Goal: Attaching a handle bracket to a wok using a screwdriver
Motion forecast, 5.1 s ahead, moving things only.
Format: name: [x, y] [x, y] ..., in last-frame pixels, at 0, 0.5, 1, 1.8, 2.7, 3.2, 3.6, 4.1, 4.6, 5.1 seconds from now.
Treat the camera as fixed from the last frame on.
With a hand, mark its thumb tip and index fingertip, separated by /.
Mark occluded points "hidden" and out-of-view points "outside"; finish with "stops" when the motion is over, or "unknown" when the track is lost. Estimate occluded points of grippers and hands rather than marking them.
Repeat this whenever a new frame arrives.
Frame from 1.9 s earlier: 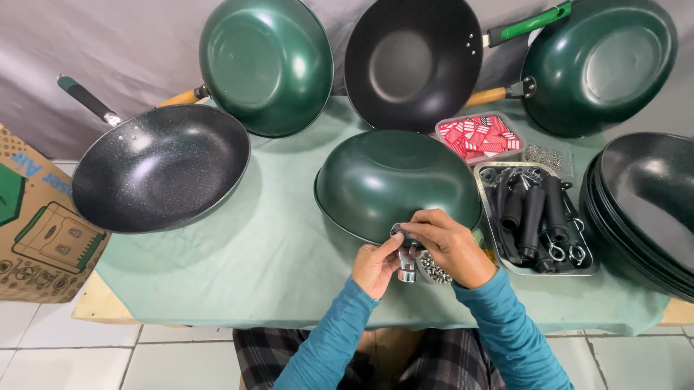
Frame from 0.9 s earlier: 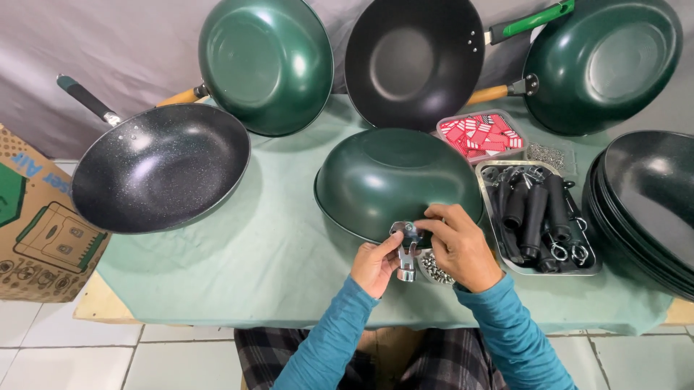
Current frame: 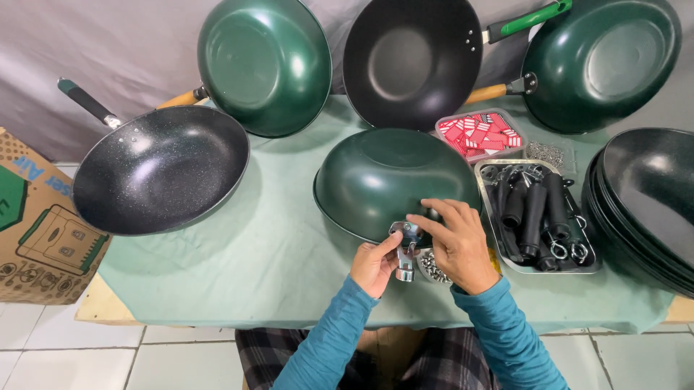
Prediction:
right hand: [443, 225]/[413, 226] [444, 227]/[411, 226] [410, 222]/[408, 221] [409, 223]/[411, 221] [447, 254]/[439, 255] [433, 250]/[432, 251] [425, 232]/[429, 235] [406, 229]/[404, 234] [442, 223]/[431, 244] [455, 234]/[446, 234]

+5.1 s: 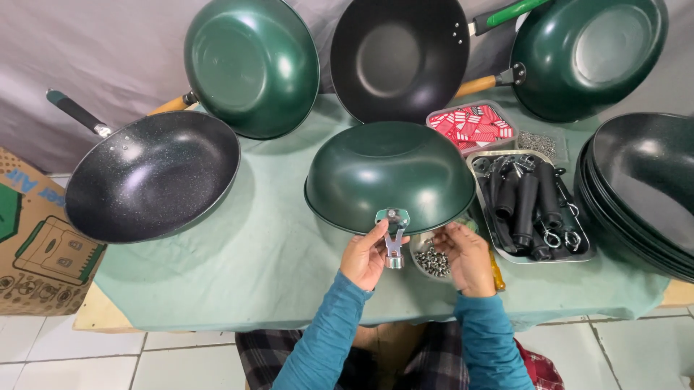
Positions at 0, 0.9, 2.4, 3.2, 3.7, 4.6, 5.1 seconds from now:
right hand: [450, 226]/[440, 227] [436, 247]/[440, 251] [411, 227]/[413, 222] [409, 226]/[415, 223] [407, 225]/[412, 220] [450, 233]/[442, 229] [440, 240]/[439, 241]

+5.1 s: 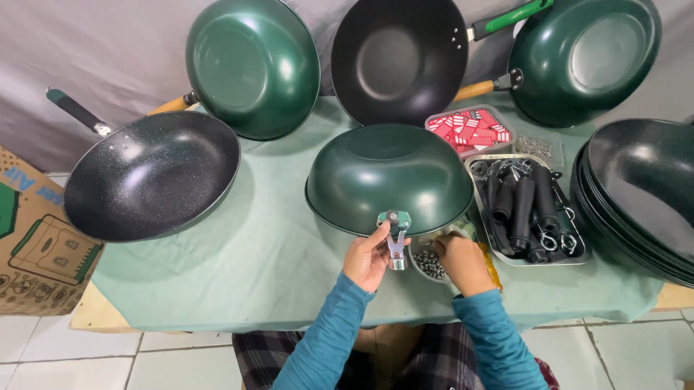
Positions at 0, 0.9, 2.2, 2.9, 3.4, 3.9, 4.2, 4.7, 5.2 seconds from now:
right hand: [437, 242]/[436, 243] [427, 248]/[432, 248] [413, 226]/[417, 224] [405, 228]/[406, 224] [403, 224]/[409, 220] [402, 230]/[409, 223] [417, 228]/[410, 219] [440, 233]/[413, 235] [408, 225]/[413, 224]

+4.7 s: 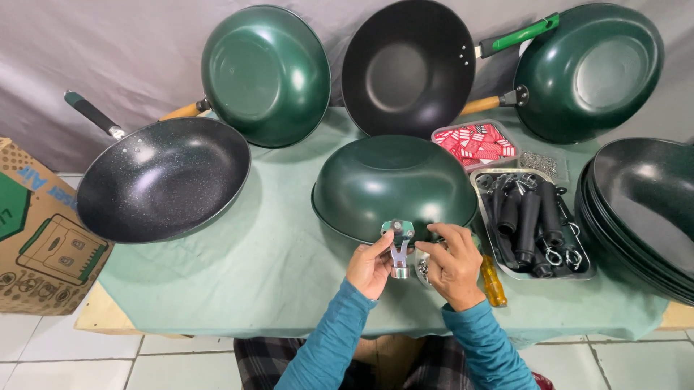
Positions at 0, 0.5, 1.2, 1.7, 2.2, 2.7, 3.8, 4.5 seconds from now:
right hand: [445, 243]/[418, 244] [413, 234]/[419, 233] [406, 233]/[416, 237] [454, 230]/[458, 256] [425, 270]/[425, 265] [430, 266]/[434, 266] [442, 256]/[437, 260] [426, 250]/[431, 252]

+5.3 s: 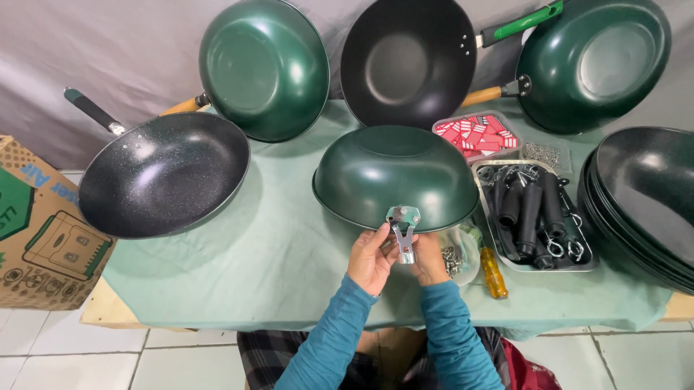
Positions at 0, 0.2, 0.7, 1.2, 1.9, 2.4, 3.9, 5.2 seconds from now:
chrome handle bracket: [403, 232] [402, 232] [402, 234] [405, 235] [406, 232] [406, 233] [404, 252] [405, 253]
right hand: [403, 226]/[406, 207] [405, 226]/[408, 208] [423, 252]/[425, 237] [452, 285]/[454, 272] [466, 301]/[467, 289] [410, 223]/[412, 215] [392, 229]/[382, 224] [394, 231]/[390, 229]

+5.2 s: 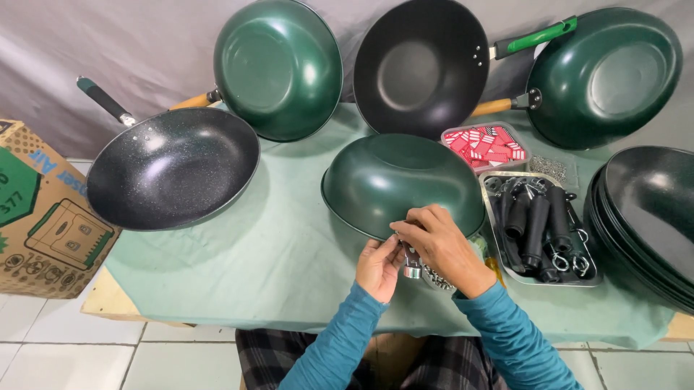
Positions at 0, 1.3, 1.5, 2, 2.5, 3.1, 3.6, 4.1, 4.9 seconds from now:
chrome handle bracket: [411, 256] [414, 256] [413, 254] [412, 254] [412, 252] [413, 248] [414, 249] [409, 248] [371, 250]
small clear tub of screws: [438, 275] [438, 275] [438, 275] [438, 275] [438, 275] [438, 275] [438, 275] [438, 275] [448, 257]
left hand: [393, 238]/[390, 233] [397, 239]/[394, 235] [396, 240]/[392, 235] [396, 238]/[391, 236] [395, 237]/[389, 236] [397, 235]/[390, 235] [396, 238]/[391, 236] [391, 239]/[387, 236] [354, 241]/[343, 256]
right hand: [403, 233]/[399, 231] [403, 234]/[405, 231] [405, 234]/[404, 231] [404, 231]/[409, 231] [405, 234]/[403, 229] [423, 236]/[409, 229] [443, 233]/[411, 231] [446, 238]/[415, 235] [437, 280]/[442, 265]

